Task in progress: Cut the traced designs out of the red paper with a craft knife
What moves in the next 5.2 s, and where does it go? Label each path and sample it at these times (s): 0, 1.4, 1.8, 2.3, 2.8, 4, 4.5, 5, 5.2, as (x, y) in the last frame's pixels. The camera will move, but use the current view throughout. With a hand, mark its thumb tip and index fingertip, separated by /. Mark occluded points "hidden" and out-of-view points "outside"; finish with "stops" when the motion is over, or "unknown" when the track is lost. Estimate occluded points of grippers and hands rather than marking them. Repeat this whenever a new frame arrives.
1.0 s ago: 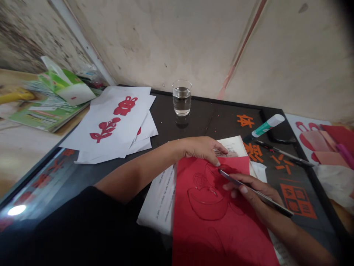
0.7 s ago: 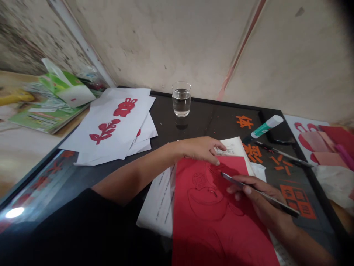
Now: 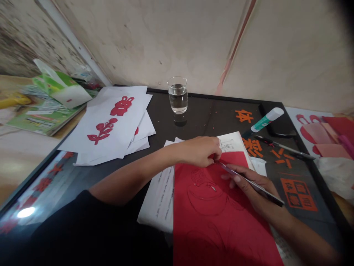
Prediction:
silver pen-style craft knife: (252, 184) (245, 186) (244, 186) (247, 187) (239, 199) (252, 197) (301, 197) (331, 234) (308, 217)
small red paper scrap: hidden hidden hidden hidden (212, 160) (225, 158) hidden hidden hidden
left hand: (210, 159)/(214, 164) (209, 158)/(213, 163) (210, 159)/(214, 164) (208, 159)/(212, 164) (205, 161)/(210, 165) (220, 159)/(224, 162) unknown
right hand: (234, 176)/(226, 166) (229, 180)/(219, 167) (226, 181)/(217, 167) (230, 181)/(221, 169) (227, 191)/(218, 180) (235, 188)/(228, 176) (275, 186)/(269, 173) (282, 222)/(280, 209) (265, 211)/(265, 200)

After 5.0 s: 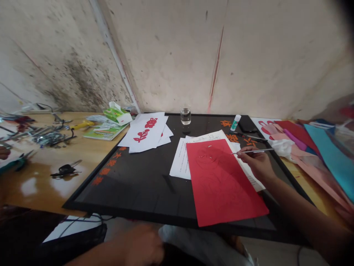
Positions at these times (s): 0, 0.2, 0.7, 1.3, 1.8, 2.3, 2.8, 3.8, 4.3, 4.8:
silver pen-style craft knife: (254, 151) (244, 146) (219, 139) (218, 140) (219, 143) (219, 144) (220, 144) (222, 143) stops
left hand: outside/(159, 264) (193, 176)/(192, 177) (200, 151)/(203, 150) (199, 152)/(203, 149) (199, 153)/(204, 150) (198, 153)/(204, 150) (198, 153)/(204, 150) (199, 154)/(206, 152) stops
right hand: (238, 152)/(240, 152) (229, 147)/(232, 149) (209, 140)/(210, 142) (206, 142)/(209, 145) (208, 144)/(209, 146) (208, 144)/(209, 146) (208, 145)/(210, 147) (210, 145)/(211, 148) stops

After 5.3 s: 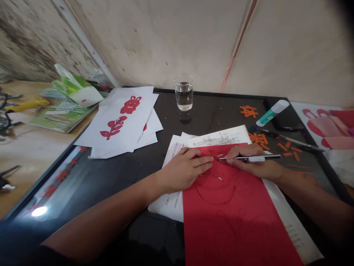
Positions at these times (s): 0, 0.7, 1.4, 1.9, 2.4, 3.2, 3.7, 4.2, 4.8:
silver pen-style craft knife: (250, 158) (253, 155) (254, 157) (254, 158) (257, 156) (255, 155) (255, 155) (257, 155) (271, 152)
left hand: (202, 170)/(213, 165) (200, 171)/(214, 168) (200, 170)/(215, 168) (199, 171)/(214, 168) (198, 170)/(214, 168) (199, 170)/(214, 168) (199, 170)/(214, 168) (199, 170)/(215, 168) (215, 179)/(223, 170)
right hand: (228, 161)/(227, 163) (231, 159)/(230, 160) (231, 162)/(232, 163) (234, 165)/(232, 164) (237, 163)/(236, 164) (234, 163)/(233, 162) (234, 163)/(232, 162) (238, 163)/(237, 164) (247, 156)/(242, 155)

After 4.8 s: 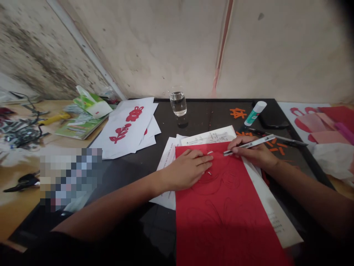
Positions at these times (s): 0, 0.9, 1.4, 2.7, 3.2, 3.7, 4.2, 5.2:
silver pen-style craft knife: (249, 145) (241, 153) (246, 153) (248, 149) (247, 153) (248, 152) (249, 152) (249, 147)
right hand: (229, 150)/(227, 150) (230, 157)/(224, 154) (226, 156)/(225, 153) (227, 157)/(223, 154) (227, 160)/(222, 157) (228, 161)/(223, 158) (231, 160)/(225, 158) (232, 158)/(228, 156)

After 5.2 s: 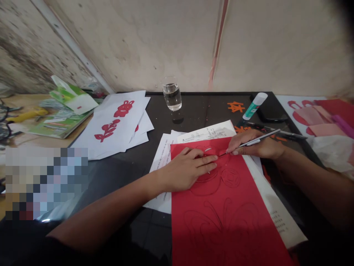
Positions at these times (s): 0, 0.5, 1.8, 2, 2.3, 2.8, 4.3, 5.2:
silver pen-style craft knife: (252, 142) (253, 141) (254, 137) (254, 137) (255, 136) (253, 146) (250, 153) (274, 169)
red paper sheet with traced designs: (218, 197) (218, 197) (218, 197) (218, 197) (218, 197) (218, 197) (218, 197) (224, 206)
left hand: (200, 171)/(217, 165) (200, 172)/(217, 165) (199, 171)/(216, 166) (199, 172)/(217, 166) (199, 172)/(217, 166) (200, 171)/(205, 167) (198, 171)/(207, 166) (192, 147)/(195, 141)
right hand: (233, 155)/(228, 152) (235, 154)/(230, 151) (238, 151)/(232, 149) (238, 151)/(232, 149) (238, 150)/(234, 148) (229, 149)/(225, 146) (227, 156)/(222, 155) (244, 161)/(248, 144)

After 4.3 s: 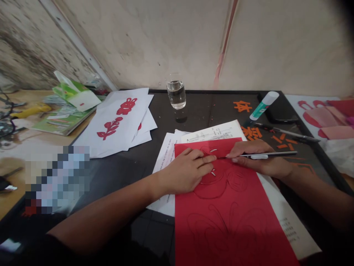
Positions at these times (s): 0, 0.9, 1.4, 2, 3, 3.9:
silver pen-style craft knife: (260, 156) (286, 175) (285, 177) (272, 167) (260, 159) (265, 159)
red paper sheet with traced designs: (223, 199) (229, 209) (220, 212) (216, 203) stops
left hand: (203, 173)/(212, 168) (197, 148)/(200, 142) (191, 144)/(194, 135) (214, 182)/(218, 163) (212, 179)/(218, 163) (210, 177)/(218, 164)
right hand: (234, 159)/(229, 157) (252, 165)/(257, 146) (242, 161)/(248, 152) (242, 164)/(239, 156) (236, 161)/(235, 159) (239, 162)/(237, 160)

